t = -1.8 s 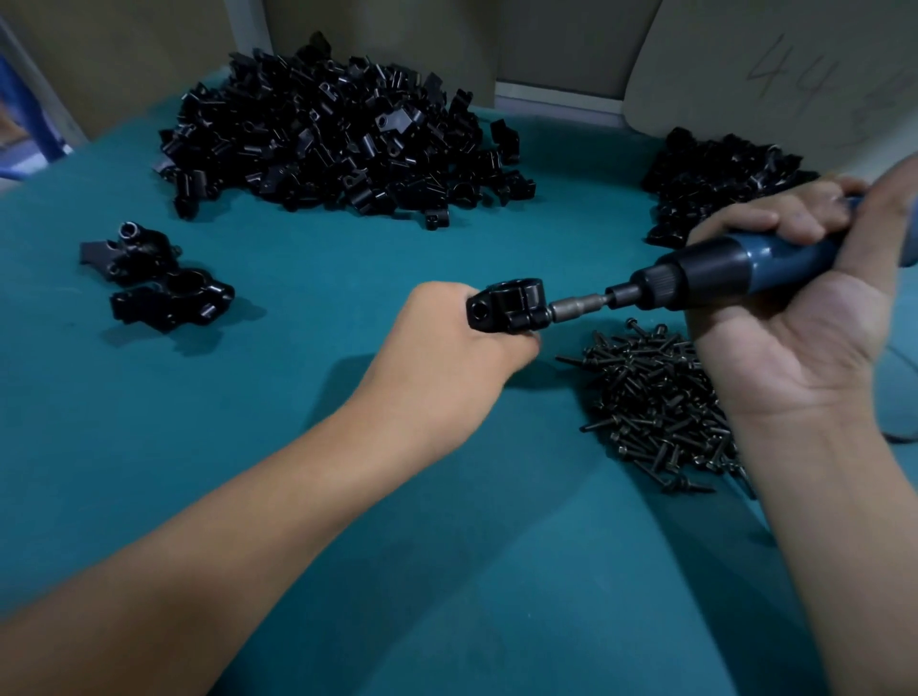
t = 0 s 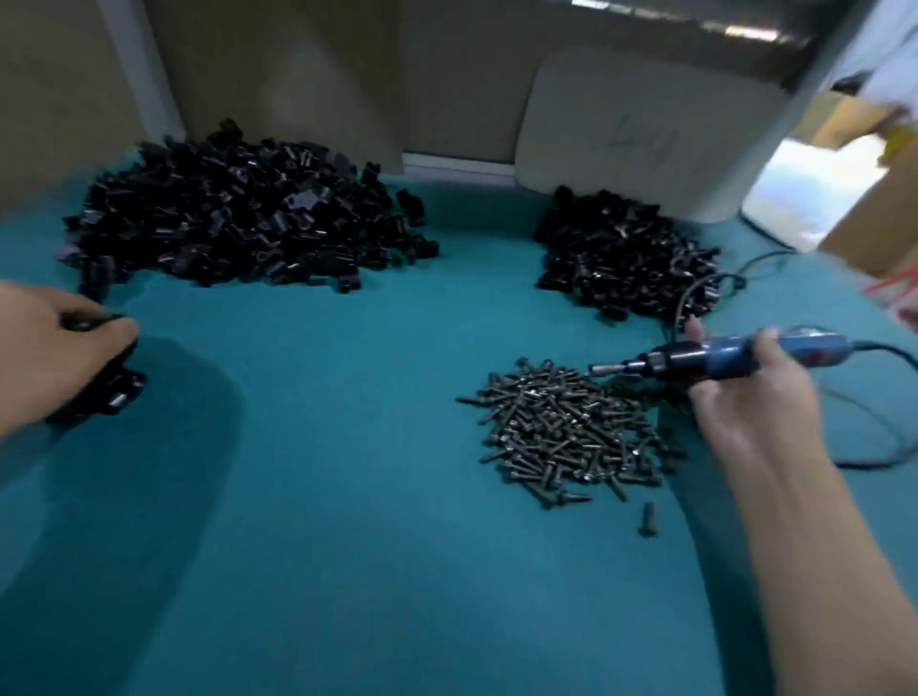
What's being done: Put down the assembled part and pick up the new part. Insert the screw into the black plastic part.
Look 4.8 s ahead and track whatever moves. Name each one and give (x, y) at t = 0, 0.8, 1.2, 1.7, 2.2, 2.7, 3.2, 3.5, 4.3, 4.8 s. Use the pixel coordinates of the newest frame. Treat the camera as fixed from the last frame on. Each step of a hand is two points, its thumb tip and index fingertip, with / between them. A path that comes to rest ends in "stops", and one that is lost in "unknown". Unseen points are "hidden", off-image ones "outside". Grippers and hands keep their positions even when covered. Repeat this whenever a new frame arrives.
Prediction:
blue electric screwdriver: hidden hidden (724, 392) (760, 387) stops
black plastic clamp body: hidden hidden (356, 266) (375, 319) (438, 322) (417, 337) (414, 341) (392, 322) (382, 332) (402, 363)
curved black clamp cap: hidden hidden hidden (627, 317) (476, 301) (455, 329) (453, 336) (416, 319) (415, 326) (439, 360)

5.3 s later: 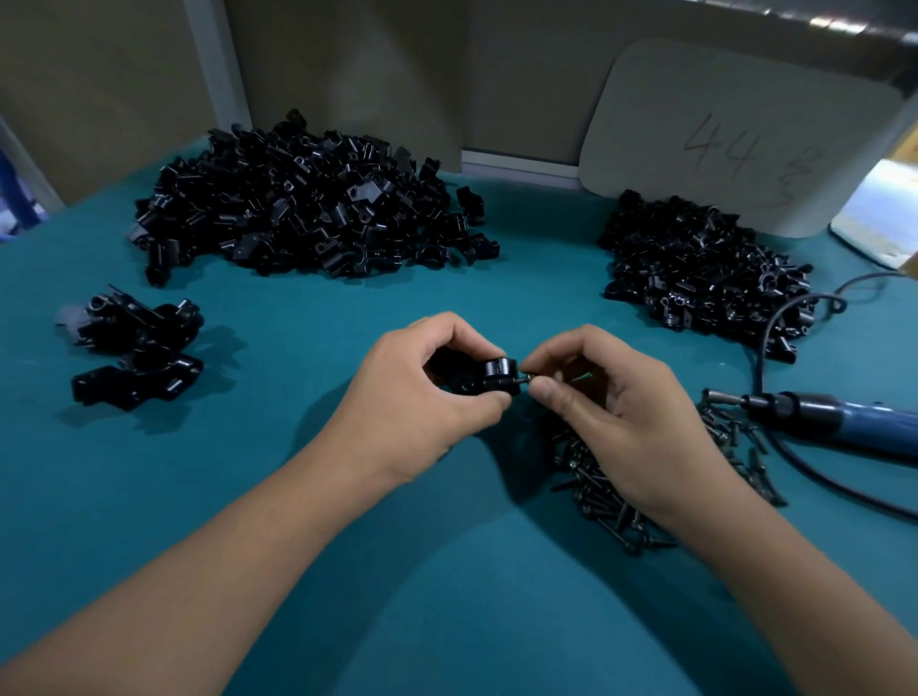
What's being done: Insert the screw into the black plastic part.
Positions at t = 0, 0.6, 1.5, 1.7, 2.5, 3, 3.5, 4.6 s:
black plastic clamp body: (462, 377) (469, 372) (482, 370) (489, 374) (475, 358) (486, 369) (477, 363) (488, 378)
curved black clamp cap: (501, 375) (509, 368) (522, 367) (527, 375) (511, 339) (520, 343) (509, 338) (524, 352)
dark metal screw: (524, 379) (528, 376) (546, 373) (545, 381) (495, 310) (526, 311) (517, 311) hidden
dark metal screw: hidden hidden hidden hidden hidden (559, 351) (527, 365) (549, 342)
left hand: (509, 398)/(499, 366) (514, 391)/(505, 355) (531, 392)/(522, 352) (533, 400)/(528, 359) (499, 358)/(499, 334) (498, 351)/(523, 336) (490, 334)/(513, 310) (496, 354)/(544, 352)
right hand: (532, 386)/(530, 377) (540, 367)/(548, 395) (544, 374)/(554, 385) (553, 368)/(572, 406) (554, 411)/(548, 400) (578, 350)/(571, 318) (549, 367)/(560, 310) (551, 356)/(571, 330)

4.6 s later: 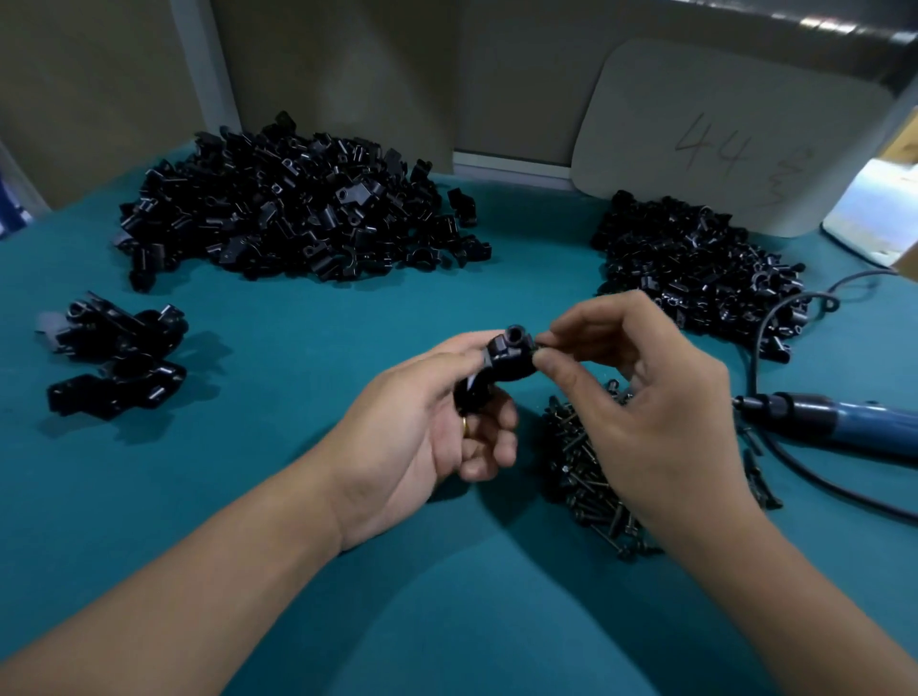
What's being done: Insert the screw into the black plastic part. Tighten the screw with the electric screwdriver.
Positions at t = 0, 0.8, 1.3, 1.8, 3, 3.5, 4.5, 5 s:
blue electric screwdriver: (846, 425) (846, 425) (846, 425) (846, 425) (875, 375) (845, 374) (770, 382) (775, 385)
black plastic clamp body: (478, 383) (473, 367) (489, 376) (497, 376) (495, 362) (489, 358) (544, 418) (556, 431)
curved black clamp cap: (515, 356) (514, 350) (530, 367) (539, 370) (534, 363) (526, 367) (588, 404) (597, 422)
dark metal screw: (539, 346) (534, 352) (547, 364) (560, 377) (554, 371) (545, 378) (612, 403) hidden
left hand: (486, 359)/(535, 356) (515, 374)/(527, 350) (528, 391)/(545, 362) (534, 395)/(550, 364) (537, 385)/(530, 342) (526, 377)/(519, 339) (589, 431)/(592, 383) (596, 448)/(602, 400)
right hand: (542, 360)/(562, 333) (544, 364)/(539, 358) (552, 349)/(568, 405) (569, 328)/(578, 404) outside outside (902, 314)/(836, 328) (906, 306)/(835, 323)

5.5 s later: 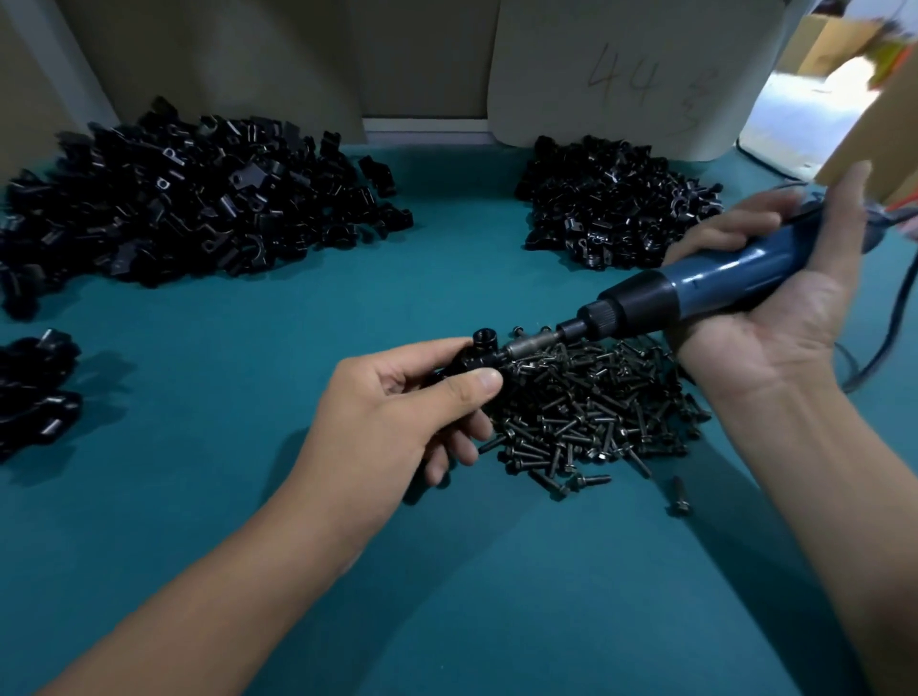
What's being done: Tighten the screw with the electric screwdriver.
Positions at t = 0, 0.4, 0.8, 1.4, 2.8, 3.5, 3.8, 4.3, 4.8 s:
blue electric screwdriver: (696, 286) (699, 298) (695, 299) (692, 298) (688, 290) (691, 284) (688, 286) (688, 289) (671, 301)
black plastic clamp body: (453, 372) (465, 380) (465, 377) (463, 375) (469, 383) (429, 350) (432, 350) (423, 397) (429, 417)
curved black clamp cap: (488, 357) (506, 366) (503, 362) (501, 361) (490, 366) (460, 342) (463, 346) (455, 359) (471, 396)
dark metal screw: hidden hidden hidden hidden hidden (486, 353) (487, 358) (481, 382) (491, 409)
left hand: (506, 379)/(499, 344) (505, 391)/(502, 338) (506, 384)/(499, 334) (505, 386)/(502, 330) (503, 380)/(490, 380) (471, 381)/(478, 368) (484, 380)/(455, 388) (468, 368)/(440, 403) (463, 380)/(451, 415)
right hand: (836, 170)/(785, 198) (826, 177)/(788, 223) (821, 179)/(784, 225) (815, 178)/(780, 225) (846, 164)/(779, 198) (840, 160)/(776, 200) (832, 157)/(770, 199) (825, 162)/(762, 204) (796, 172)/(734, 213)

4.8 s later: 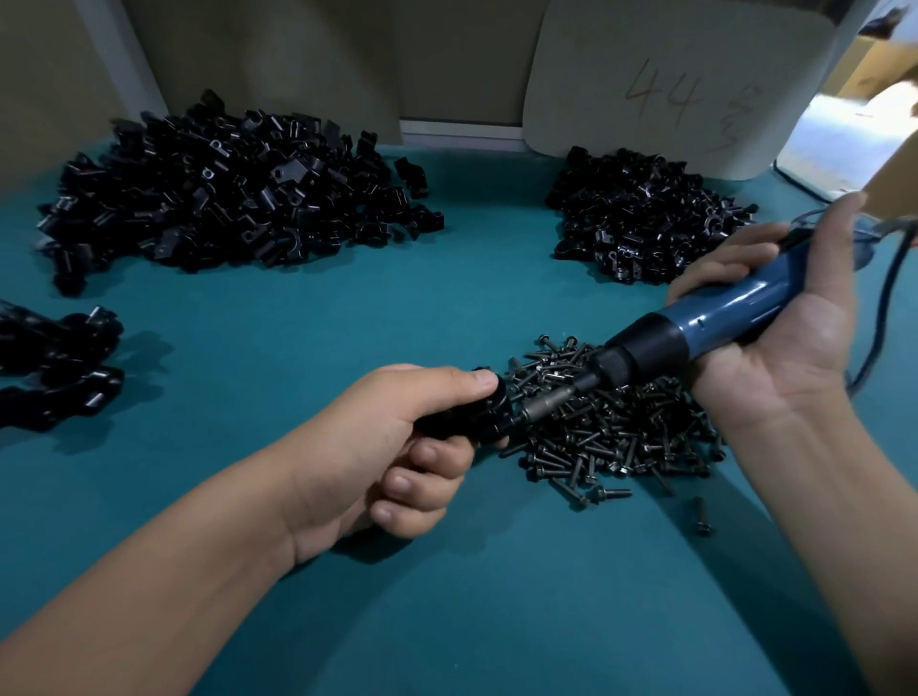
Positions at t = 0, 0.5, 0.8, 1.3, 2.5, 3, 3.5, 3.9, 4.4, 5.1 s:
left hand: (493, 385)/(478, 419) (487, 388)/(451, 417) (489, 394)/(450, 410) (486, 398)/(467, 408) unknown
right hand: (843, 201)/(776, 238) (856, 203)/(797, 244) (852, 202)/(793, 248) (844, 202)/(787, 247) unknown

